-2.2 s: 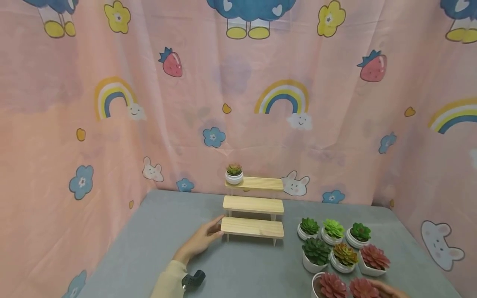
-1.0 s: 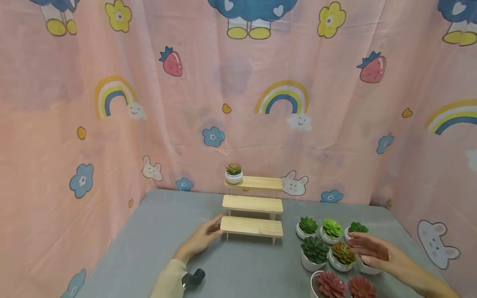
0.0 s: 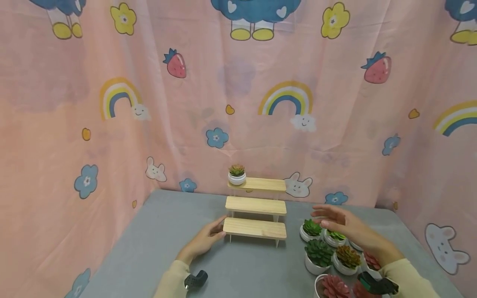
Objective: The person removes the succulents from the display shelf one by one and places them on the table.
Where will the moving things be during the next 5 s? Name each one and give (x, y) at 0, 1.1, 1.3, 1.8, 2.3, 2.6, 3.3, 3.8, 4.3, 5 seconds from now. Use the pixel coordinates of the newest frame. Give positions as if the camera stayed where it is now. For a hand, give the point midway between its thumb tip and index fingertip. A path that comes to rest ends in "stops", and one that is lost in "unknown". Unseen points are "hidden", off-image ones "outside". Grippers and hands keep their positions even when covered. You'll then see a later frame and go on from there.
green-orange succulent in round white pot: (237, 175) (237, 175) (237, 175) (237, 175) (237, 175) (237, 175) (237, 176) (241, 173) (259, 174) (273, 180)
right hand: (322, 212) (280, 186) (274, 182) (262, 173) (252, 170) (248, 169) (242, 174) (246, 173) (265, 174) (278, 179)

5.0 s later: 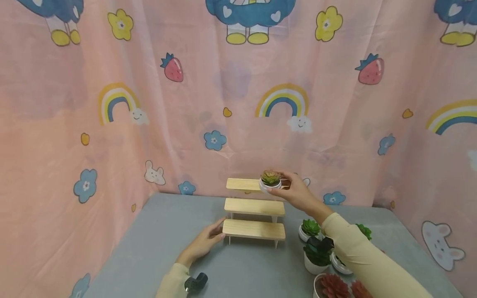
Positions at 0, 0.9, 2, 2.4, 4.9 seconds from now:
green-orange succulent in round white pot: (271, 181) (293, 198) (326, 226) (348, 239) hidden
right hand: (276, 180) (299, 196) (330, 222) (352, 234) unknown

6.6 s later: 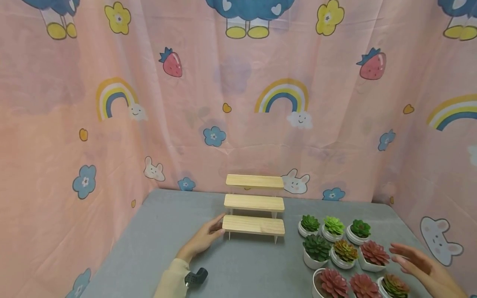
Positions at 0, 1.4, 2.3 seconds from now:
right hand: (397, 246) (323, 211) (286, 200)

